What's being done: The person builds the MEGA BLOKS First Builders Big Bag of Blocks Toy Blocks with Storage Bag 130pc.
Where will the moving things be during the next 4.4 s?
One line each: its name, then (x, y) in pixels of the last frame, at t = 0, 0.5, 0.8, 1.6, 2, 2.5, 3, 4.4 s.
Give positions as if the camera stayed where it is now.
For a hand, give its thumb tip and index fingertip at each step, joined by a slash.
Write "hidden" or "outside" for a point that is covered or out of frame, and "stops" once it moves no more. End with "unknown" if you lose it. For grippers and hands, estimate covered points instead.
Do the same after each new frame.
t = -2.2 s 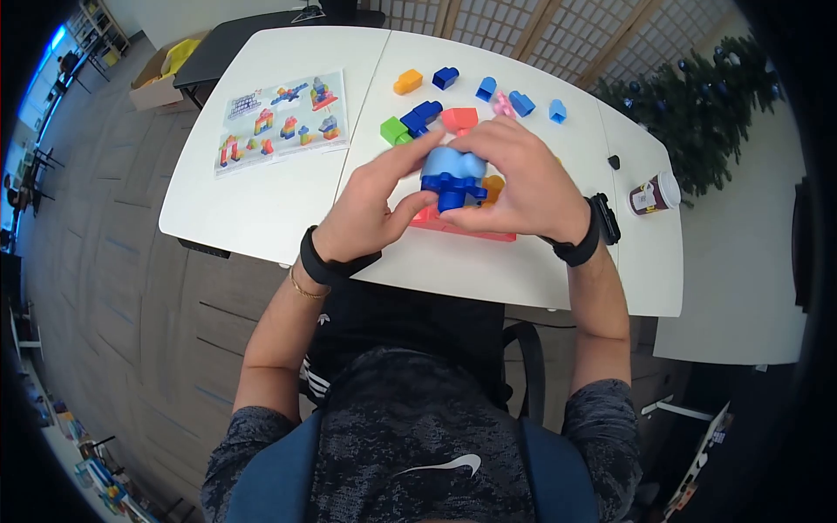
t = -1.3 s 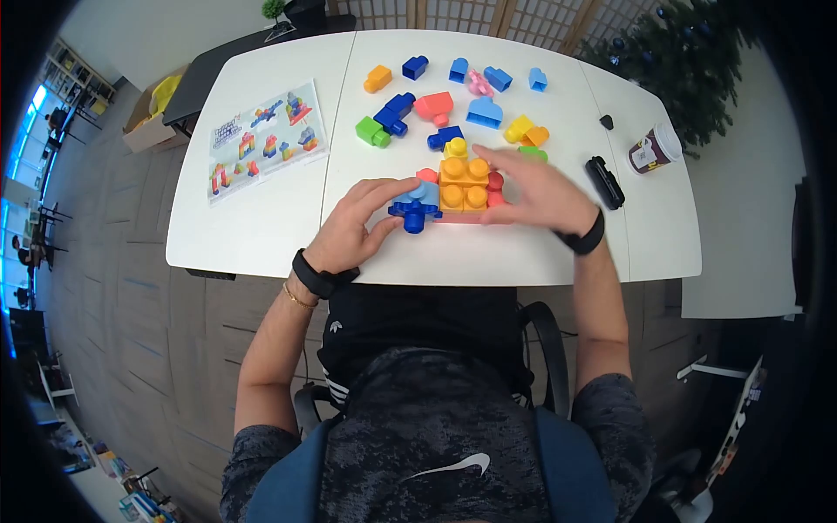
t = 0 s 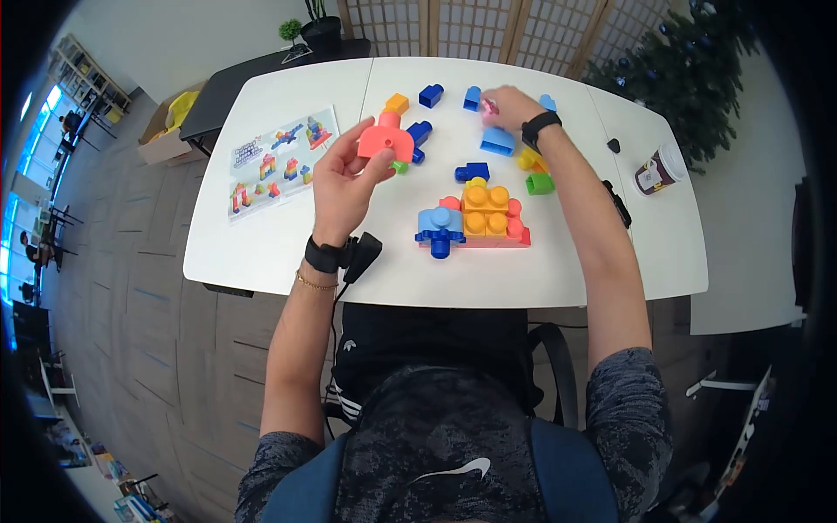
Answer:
coral rounded block: (386, 140) (399, 156) (469, 216) (491, 241) (487, 254) (492, 274) (535, 225) (518, 223)
pink gear: (488, 107) (477, 169) (460, 261) (486, 280) (487, 288) (500, 303) (538, 247) (520, 244)
left hand: (388, 150)/(372, 116) (409, 176)/(384, 132) (446, 224)/(458, 183) (444, 247)/(483, 221) (474, 306)/(482, 236) (496, 324)/(488, 258) (440, 251)/(422, 203) (447, 262)/(441, 198)
right hand: (484, 113)/(484, 93) (480, 192)/(472, 158) (487, 259)/(482, 241) (510, 270)/(514, 263) (507, 271)/(513, 267) (494, 313)/(514, 249) (528, 264)/(547, 206) (516, 249)/(517, 205)

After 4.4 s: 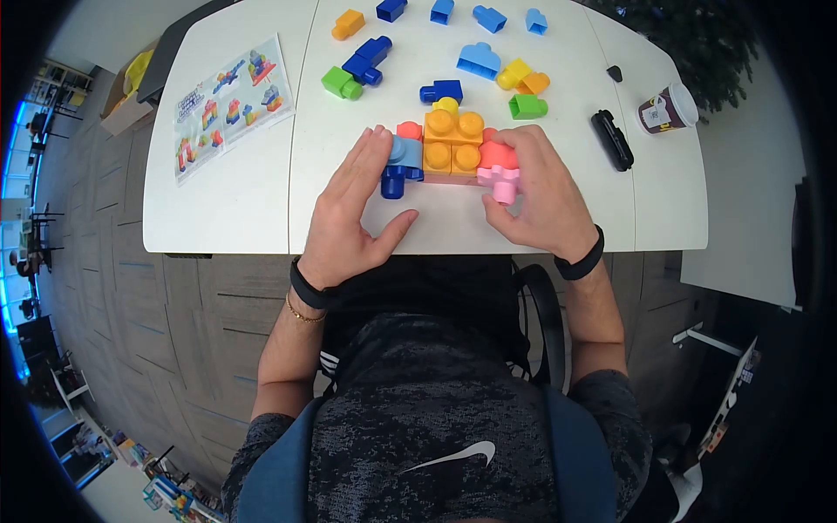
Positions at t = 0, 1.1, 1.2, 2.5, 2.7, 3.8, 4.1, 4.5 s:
light blue block with dark blue gear: (402, 162) (402, 160) (401, 160) (388, 173) stops
yellow single block: (513, 75) (513, 75) (513, 75) (513, 75) (513, 75) (489, 70) (486, 70) (481, 70)
dark blue single block: (362, 71) (362, 71) (362, 71) (362, 71) (362, 71) (375, 71) (371, 63) (364, 49)
light blue rounded block: (479, 60) (479, 60) (479, 60) (479, 60) (479, 60) (450, 60) (447, 59) (443, 59)
left hand: (407, 206)/(391, 128) (406, 203)/(391, 126) (405, 204)/(389, 126) (341, 155)/(345, 135) (328, 83)/(328, 72) (392, 75)/(385, 54) (376, 43)/(364, 53) (376, 58)/(362, 46)
right hand: (495, 190)/(496, 134) (498, 189)/(491, 123) (498, 189)/(490, 125) (527, 140)/(541, 100) (523, 86)/(536, 55) (469, 91)/(471, 53) (469, 96)/(469, 56) (464, 98)/(462, 58)

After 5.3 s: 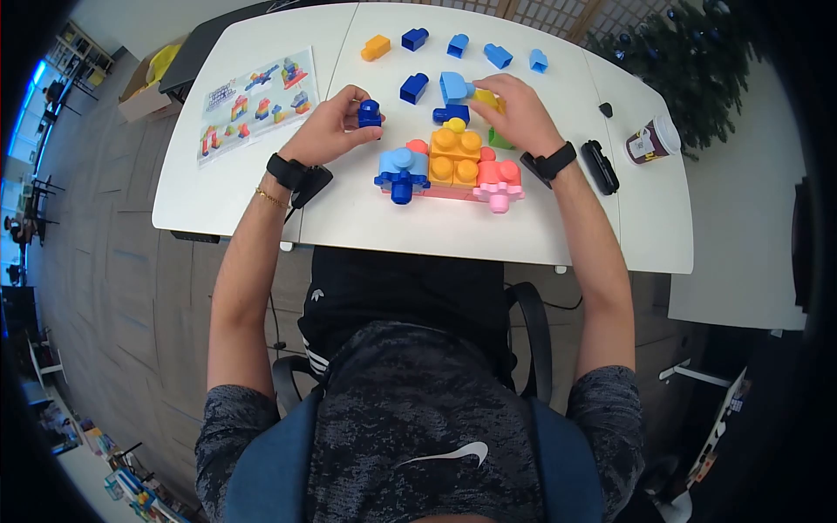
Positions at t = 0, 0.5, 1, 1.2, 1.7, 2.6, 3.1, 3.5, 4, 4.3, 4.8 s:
orange single block: (375, 48) (375, 48) (375, 48) (375, 48) (375, 48) (375, 48) (375, 48) (375, 48) (375, 48) (388, 47) (379, 66)
orange single block: (528, 101) (528, 101) (528, 101) (528, 101) (528, 101) (528, 101) (443, 97) (459, 94) (475, 90) (483, 89) (509, 116)
yellow single block: (485, 99) (485, 99) (485, 99) (485, 99) (485, 99) (485, 99) (485, 99) (450, 90) (458, 97) stops
dark blue single block: (369, 114) (378, 126) (379, 130) (379, 126) (382, 119) (387, 121) (388, 123) stops
dark blue single block: (451, 114) (450, 114) (478, 92) (510, 101) (541, 122) (518, 126) (505, 137) stops
light blue rounded block: (455, 88) (433, 77) stops
left hand: (378, 128)/(370, 102) (387, 144)/(375, 107) (386, 139)/(390, 105) (384, 136)/(391, 113) (380, 122)/(383, 99) (384, 130)/(393, 114) unknown
right hand: (475, 103)/(474, 74) (461, 121)/(444, 98) (482, 96)/(466, 68) (516, 103)/(511, 79) (538, 122)/(540, 108) (503, 118)/(504, 86) (479, 117)/(472, 98) (446, 101)/(452, 76) (462, 121)/(479, 93) (489, 108)/(492, 80) (505, 133)/(500, 96)

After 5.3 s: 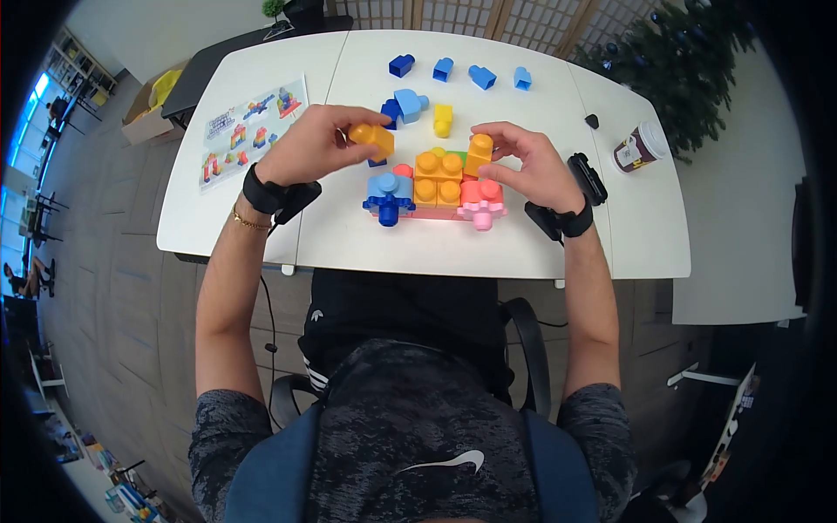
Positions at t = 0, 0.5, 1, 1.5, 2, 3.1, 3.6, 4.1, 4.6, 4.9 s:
orange single block: (373, 139) (399, 164) (399, 172) (399, 172) (399, 172) (399, 172) hidden hidden hidden hidden
orange single block: (479, 154) (473, 166) (473, 172) (473, 172) (473, 172) (473, 172) hidden hidden hidden hidden
yellow single block: (443, 120) (443, 120) (443, 120) (449, 124) (472, 132) (494, 133) (480, 165) (482, 170) (480, 173) (481, 178)
yellow single block: (437, 152) (437, 152) (437, 152) (437, 152) (437, 152) (393, 121) (402, 158) (404, 164) (404, 167) (403, 172)
left hand: (378, 149)/(386, 121) (407, 172)/(408, 155) (420, 137)/(425, 136) (420, 156)/(442, 151) (403, 155)/(416, 134) (380, 127)/(406, 109) (396, 173)/(419, 124) (403, 179)/(418, 146) (403, 186)/(411, 158) (370, 142)/(371, 117)
right hand: (481, 167)/(473, 130) (482, 163)/(471, 145) (476, 141)/(463, 133) (453, 126)/(439, 116) (480, 138)/(479, 123) (492, 141)/(498, 127) (490, 174)/(487, 148) (489, 180)/(492, 159) (480, 191)/(470, 162) (509, 143)/(520, 127)

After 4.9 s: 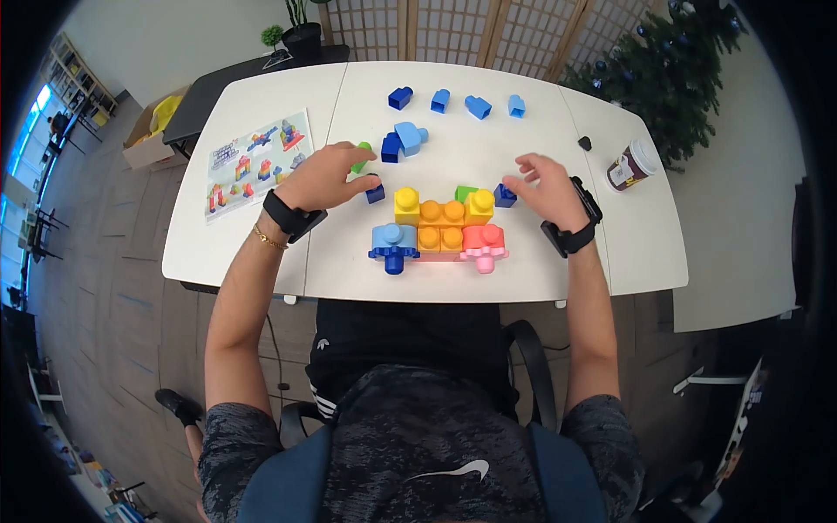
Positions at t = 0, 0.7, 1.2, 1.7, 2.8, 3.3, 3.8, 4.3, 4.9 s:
dark blue single block: (374, 191) (432, 183) (434, 220) stops
dark blue single block: (505, 195) (474, 181) (459, 219) stops
dark blue single block: (391, 148) (391, 148) (391, 148) (393, 142) (439, 195) (438, 204) stops
dark blue single block: (400, 98) (400, 98) (400, 98) (399, 97) (466, 196) (466, 204) stops
green single block: (361, 156) (361, 156) (361, 156) (361, 156) (361, 156) (354, 163) (350, 168) (407, 198) (408, 204)
green single block: (466, 194) (466, 194) (466, 194) (466, 194) hidden hidden (499, 176) (496, 201) (494, 200)
left hand: (374, 177)/(374, 152) (432, 197)/(438, 154) (419, 229)/(433, 171) (397, 153)/(401, 128) (424, 214)/(434, 180) (364, 152)/(347, 126) (358, 172)/(351, 158) (416, 218)/(410, 185) (447, 92)/(447, 82)
right hand: (506, 174)/(516, 157) (467, 198)/(474, 165) (444, 226)/(449, 179) (409, 100)/(403, 86) (467, 212)/(461, 180) (483, 196)/(478, 177) (498, 192)/(504, 178) (495, 221)/(492, 190) (476, 104)/(482, 87)

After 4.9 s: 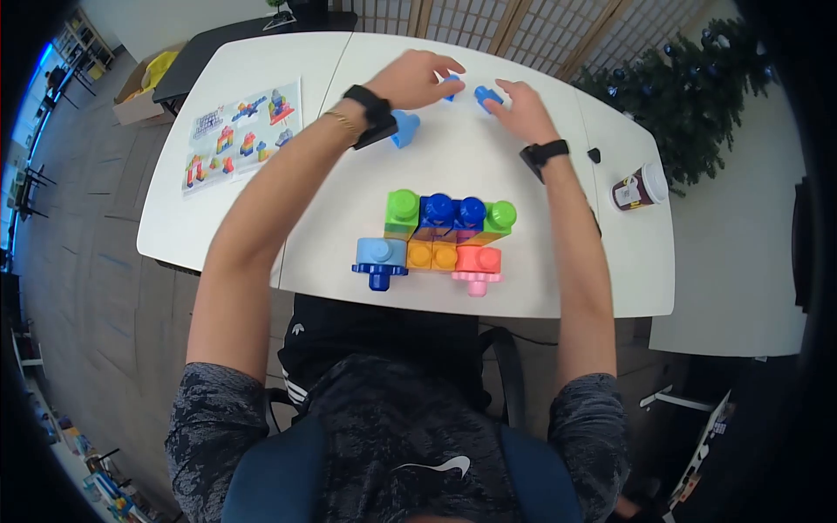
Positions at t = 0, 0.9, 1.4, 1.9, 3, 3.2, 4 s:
medium blue single block: (450, 88) (452, 101) (438, 198) (438, 198) (438, 198) (438, 198) hidden
medium blue single block: (488, 98) (507, 141) (472, 206) stops
light blue single block: (532, 107) (532, 107) (532, 107) (523, 99) (527, 146) (542, 138) (497, 161)
light blue rounded block: (405, 128) (405, 128) (401, 136) (399, 140) (477, 173) (473, 189) (459, 189)
left hand: (460, 82)/(461, 70) (438, 123)/(447, 88) (422, 171)/(430, 119) (400, 141)/(398, 118) (475, 195)/(477, 121) (472, 212)/(464, 148) (470, 220)/(463, 146)
right hand: (488, 97)/(497, 80) (505, 151)/(505, 110) (487, 210)/(479, 157) (503, 103)/(514, 91) (521, 153)/(532, 135) (537, 141)/(545, 123) (480, 201)/(503, 127)

